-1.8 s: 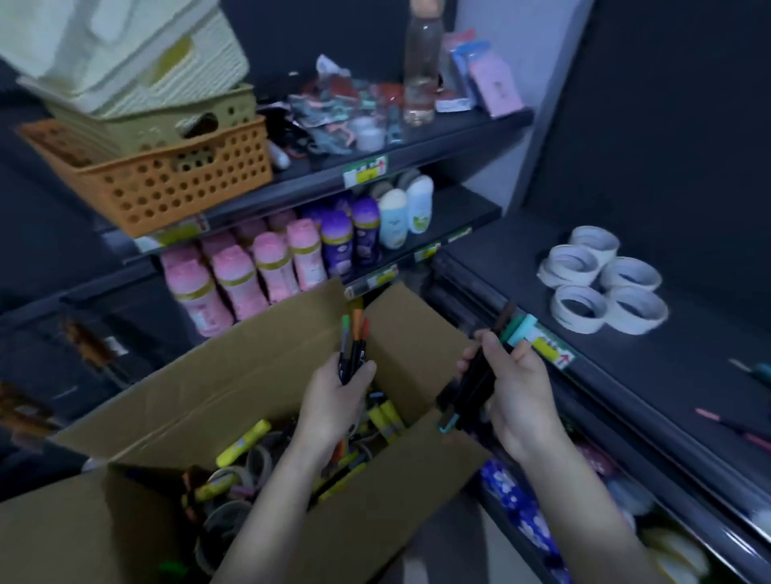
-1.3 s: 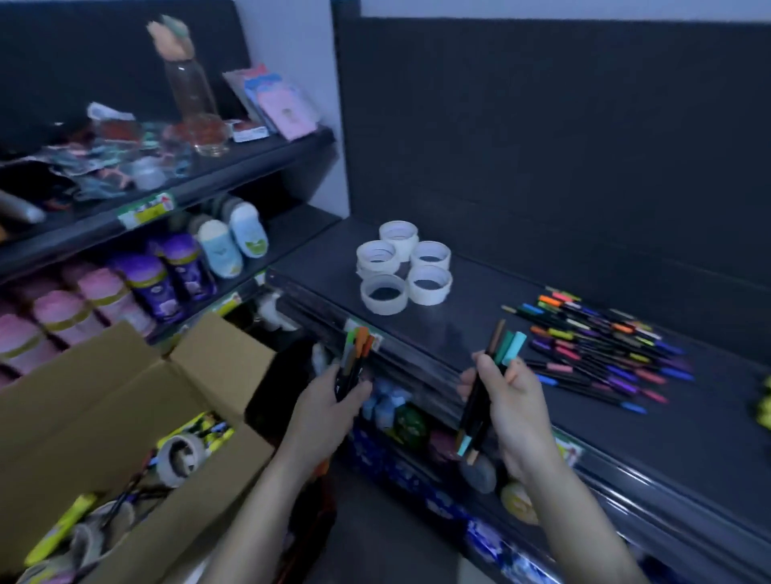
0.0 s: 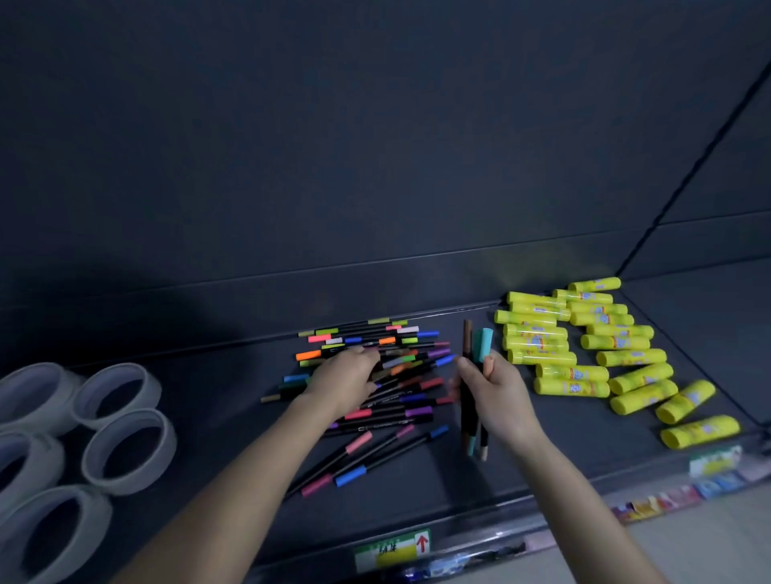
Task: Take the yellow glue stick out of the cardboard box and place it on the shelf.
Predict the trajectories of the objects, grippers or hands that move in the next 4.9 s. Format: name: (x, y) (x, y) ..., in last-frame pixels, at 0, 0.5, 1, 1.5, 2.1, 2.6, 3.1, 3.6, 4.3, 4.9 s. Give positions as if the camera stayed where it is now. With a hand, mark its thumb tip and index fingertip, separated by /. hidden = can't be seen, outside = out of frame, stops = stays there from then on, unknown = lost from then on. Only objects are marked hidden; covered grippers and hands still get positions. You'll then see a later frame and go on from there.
bunch of orange and green capped markers: (392, 372) (354, 394) (354, 394) (354, 394) (354, 394) (354, 394) hidden hidden hidden hidden
bunch of teal and brown capped markers: (476, 388) (416, 337) (360, 353) (359, 356) (369, 361) (369, 361) hidden hidden hidden hidden
left hand: (376, 380)/(373, 367) (360, 379)/(354, 345) (319, 388)/(312, 369) (300, 406)/(291, 388) outside outside unknown
right hand: (459, 358)/(462, 371) (406, 337)/(414, 348) (354, 355)/(357, 349) (360, 374)/(355, 341) outside outside unknown

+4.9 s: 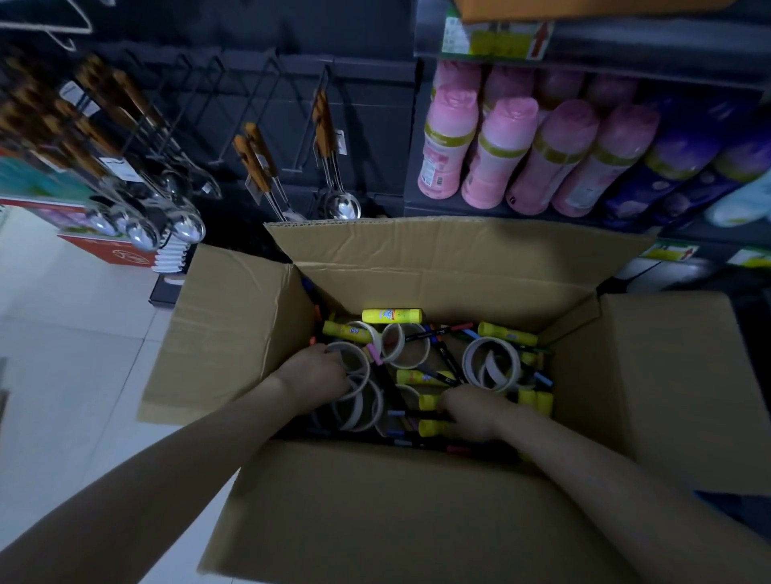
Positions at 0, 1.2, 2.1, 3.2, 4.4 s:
bunch of green and pink capped markers: hidden (338, 321) (394, 341) (391, 351) (423, 352)
bunch of blue and grey capped markers: hidden (407, 408) (447, 342) (449, 350) (605, 419)
left hand: (321, 387)/(324, 388) (342, 348)/(344, 349) (388, 361)/(385, 356) (399, 351)/(389, 352) (447, 335)/(451, 346)
right hand: (439, 428)/(458, 424) (411, 412)/(407, 417) (442, 355)/(448, 348) (448, 355)/(454, 367) (632, 383)/(606, 371)

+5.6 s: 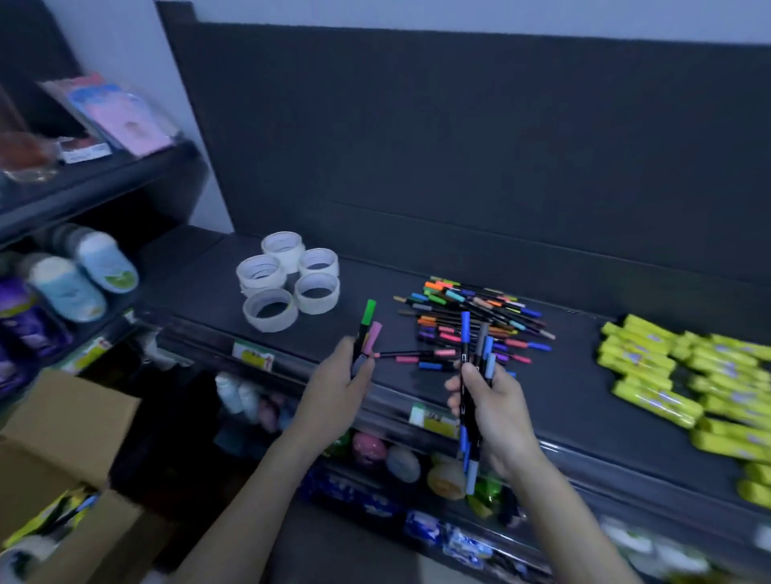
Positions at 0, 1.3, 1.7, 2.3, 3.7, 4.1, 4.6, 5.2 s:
bunch of green and pink capped markers: (363, 343) (499, 295) (498, 297) (498, 297) hidden hidden hidden hidden
bunch of blue and grey capped markers: (473, 397) (556, 300) (535, 265) (480, 285) (469, 296) hidden hidden hidden
left hand: (373, 355)/(368, 363) (493, 299)/(490, 291) (489, 298)/(479, 283) (429, 301)/(425, 291) (300, 441)/(299, 429) (77, 562)/(89, 547) outside outside
right hand: (466, 364)/(455, 369) (559, 308)/(551, 309) (533, 291)/(529, 295) (471, 303)/(473, 295) (355, 414)/(347, 413) (202, 492)/(194, 477) (33, 528)/(19, 522) outside

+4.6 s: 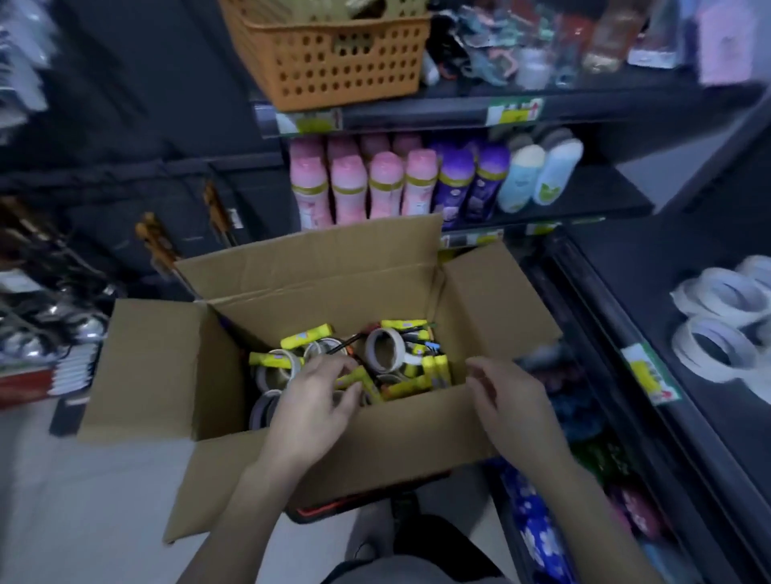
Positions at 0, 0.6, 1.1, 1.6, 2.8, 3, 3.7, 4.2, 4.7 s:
stack of white tape rolls: (267, 409) (267, 409) (297, 415) (291, 419) (280, 357) (279, 360) (286, 361) (296, 349) (318, 333)
stack of white tape rolls: (385, 350) (385, 350) (381, 351) (381, 351) (384, 371) (392, 397) (377, 389) (383, 359) (396, 346)
left hand: (358, 382)/(355, 365) (289, 359)/(287, 359) (291, 396)/(313, 387) (297, 394)/(305, 394) (277, 364)/(273, 356) (277, 365)/(274, 357) (283, 363)/(282, 357) (294, 346)/(295, 338) (321, 332)/(321, 320)
right hand: (472, 381)/(464, 366) (389, 329)/(387, 324) (382, 343)/(380, 321) (387, 341)/(388, 333) (386, 343)/(386, 350) (388, 367)/(383, 379) (380, 362)/(379, 365) (395, 346)/(400, 345) (409, 342)/(398, 341)

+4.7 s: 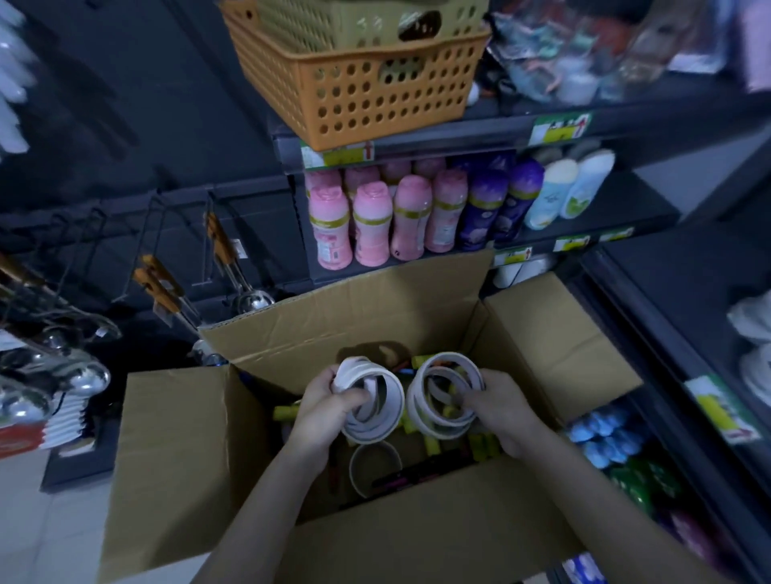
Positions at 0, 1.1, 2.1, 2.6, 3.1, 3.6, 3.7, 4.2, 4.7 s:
stack of white tape rolls: (369, 400) (761, 399) outside (770, 249) (737, 258) (756, 254) (768, 252) outside outside
stack of white tape rolls: (445, 395) outside outside outside outside outside outside outside outside
left hand: (368, 394)/(366, 379) outside outside outside (764, 239)/(725, 233) (764, 241)/(739, 226) (769, 243)/(754, 231) outside (674, 400)/(679, 398)
right hand: (464, 395)/(455, 397) outside outside outside outside outside outside outside outside/(762, 420)

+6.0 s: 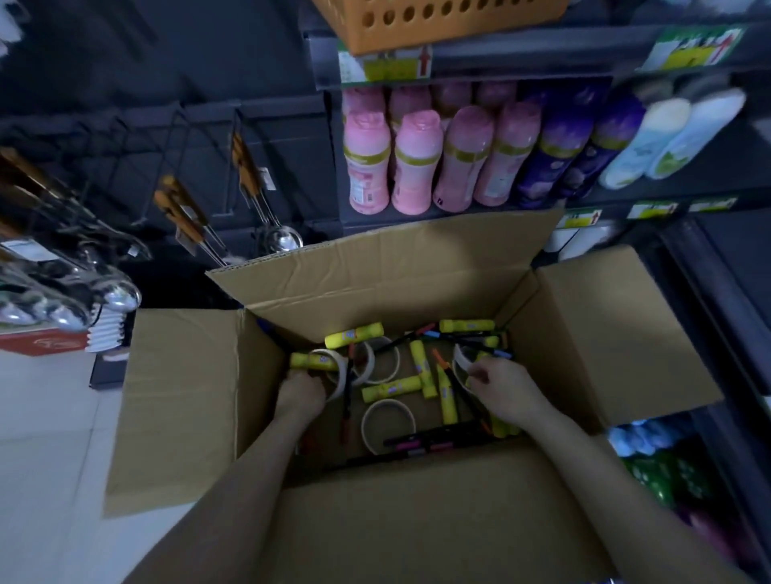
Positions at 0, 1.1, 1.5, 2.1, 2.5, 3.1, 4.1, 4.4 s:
stack of white tape rolls: (329, 373) (362, 372) (357, 375) (360, 361) (379, 414) (396, 416) (395, 382) (371, 370)
left hand: (306, 379)/(310, 382) (352, 371)/(340, 367) (343, 364)/(333, 365) (338, 345)/(338, 355) (365, 401)/(358, 406) (377, 414)/(369, 417) (388, 387)/(392, 376) (372, 376)/(379, 368)
right hand: (470, 374)/(466, 371) (470, 364)/(464, 358) (477, 364)/(466, 348) (483, 372)/(485, 374) (484, 366)/(497, 374) (481, 364)/(480, 377) (479, 355)/(469, 357) (469, 356)/(451, 345)

